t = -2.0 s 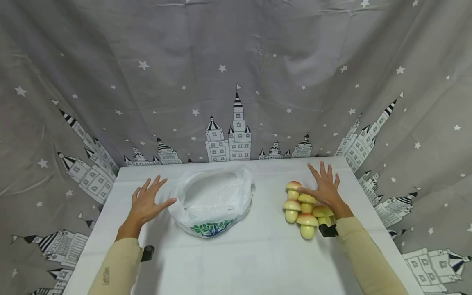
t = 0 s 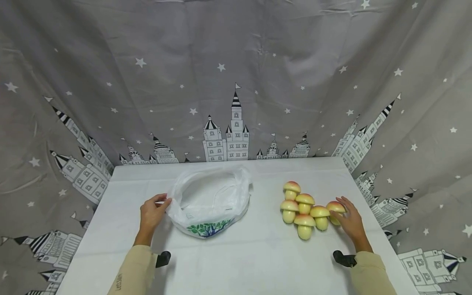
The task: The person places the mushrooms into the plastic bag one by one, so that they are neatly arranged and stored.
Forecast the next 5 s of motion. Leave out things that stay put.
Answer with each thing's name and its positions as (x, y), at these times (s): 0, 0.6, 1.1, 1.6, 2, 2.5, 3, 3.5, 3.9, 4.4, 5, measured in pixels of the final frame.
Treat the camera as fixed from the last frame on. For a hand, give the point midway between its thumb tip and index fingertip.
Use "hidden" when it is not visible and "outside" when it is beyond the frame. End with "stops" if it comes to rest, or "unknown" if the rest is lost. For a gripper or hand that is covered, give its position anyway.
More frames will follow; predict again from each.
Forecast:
yellow toy mushroom with reddish cap: (335, 212) (336, 212) (335, 212) (335, 211) (338, 208) (337, 203) (331, 196) (315, 191) (300, 188) (284, 184) (267, 186)
right hand: (324, 204) (329, 206) (329, 206) (330, 206) (333, 204) (334, 199) (327, 192) (310, 185) (294, 182) (277, 179) (259, 181)

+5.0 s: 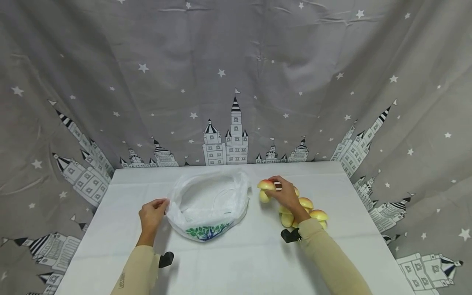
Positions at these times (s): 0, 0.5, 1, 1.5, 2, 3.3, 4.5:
yellow toy mushroom with reddish cap: (265, 189) (254, 190) (244, 189) (235, 191) (225, 192) (205, 200) (190, 211)
right hand: (258, 184) (247, 185) (236, 184) (229, 187) (218, 189) (198, 196) (182, 208)

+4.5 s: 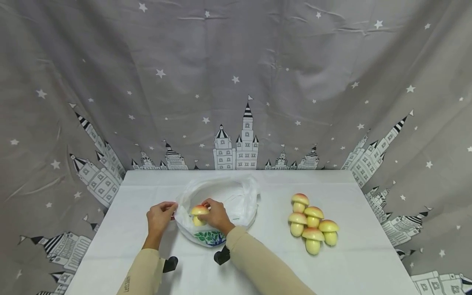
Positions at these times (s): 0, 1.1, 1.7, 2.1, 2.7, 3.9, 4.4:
right hand: (192, 211) (193, 209) (215, 200) (232, 196) (260, 192) (296, 197) (307, 202)

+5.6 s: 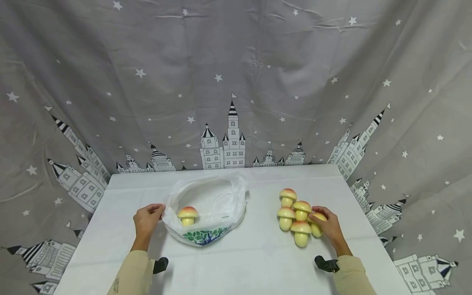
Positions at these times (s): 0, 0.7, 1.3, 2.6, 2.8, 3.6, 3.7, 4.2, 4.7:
yellow toy mushroom with mostly yellow cap: (316, 224) (316, 223) (317, 222) (320, 217) (321, 215) (313, 207) (310, 206) (296, 201) (283, 197)
right hand: (302, 210) (305, 214) (309, 215) (314, 210) (315, 207) (305, 201) (303, 201) (290, 196) (276, 192)

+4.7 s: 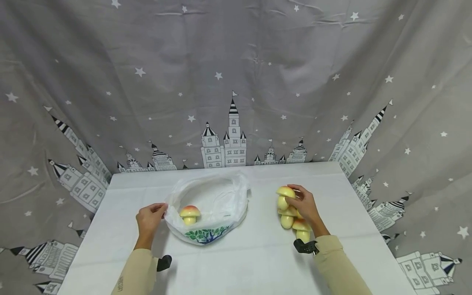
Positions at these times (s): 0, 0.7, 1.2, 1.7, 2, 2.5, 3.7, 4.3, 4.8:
yellow toy mushroom with mostly yellow cap: (285, 196) (268, 195) (258, 195) (250, 195) (243, 195) (234, 196) (217, 206) (211, 209) (208, 212)
right hand: (278, 191) (261, 190) (252, 191) (244, 191) (237, 190) (227, 191) (209, 201) (203, 206) (199, 211)

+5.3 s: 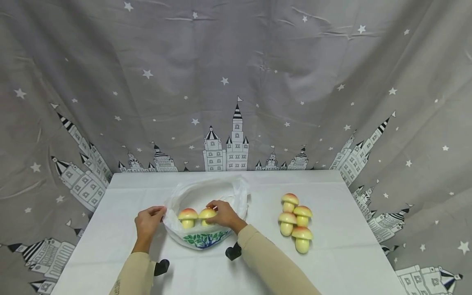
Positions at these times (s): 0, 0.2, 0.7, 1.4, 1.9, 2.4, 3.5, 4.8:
right hand: (198, 215) (197, 214) (203, 210) (230, 198) (248, 195) (265, 189) (282, 197) (281, 192)

